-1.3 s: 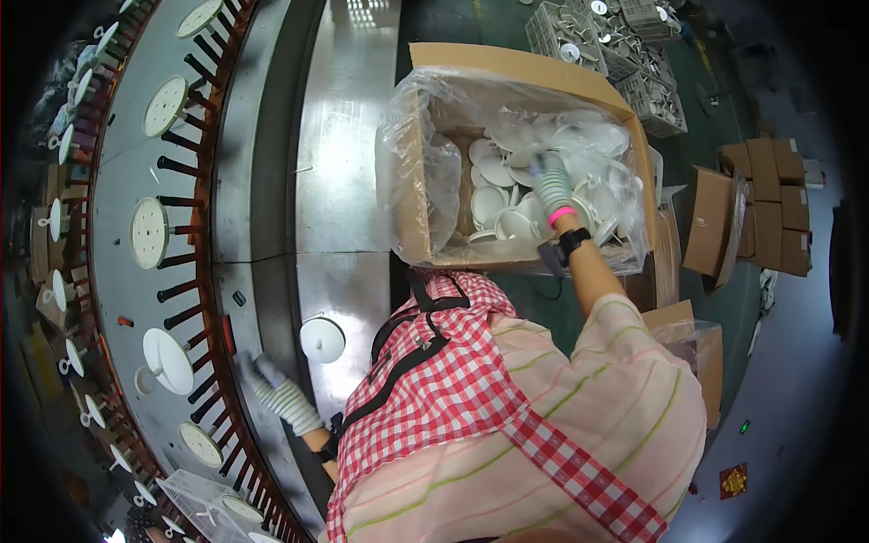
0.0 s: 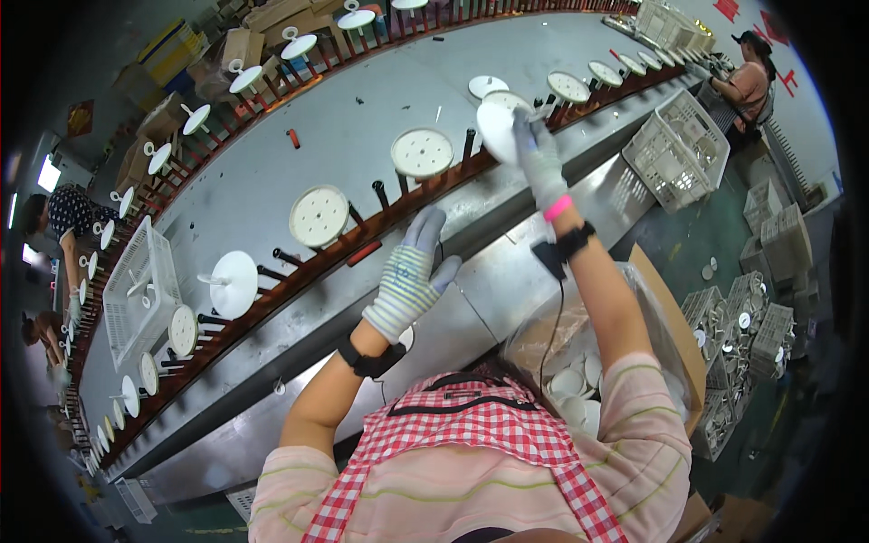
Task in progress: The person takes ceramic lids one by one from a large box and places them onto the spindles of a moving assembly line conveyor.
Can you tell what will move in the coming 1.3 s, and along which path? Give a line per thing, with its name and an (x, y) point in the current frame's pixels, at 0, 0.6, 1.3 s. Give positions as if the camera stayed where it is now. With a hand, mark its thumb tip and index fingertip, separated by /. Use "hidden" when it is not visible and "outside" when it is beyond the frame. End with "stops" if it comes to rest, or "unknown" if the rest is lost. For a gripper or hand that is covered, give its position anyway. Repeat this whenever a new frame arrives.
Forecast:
white round ceramic lid: (500, 130) (424, 147) (346, 168)
left hand: (454, 257)/(445, 210) (404, 108)/(397, 106) (330, 156)/(322, 159)
right hand: (523, 122)/(521, 119) (431, 120)/(433, 115) (427, 229)/(420, 227)

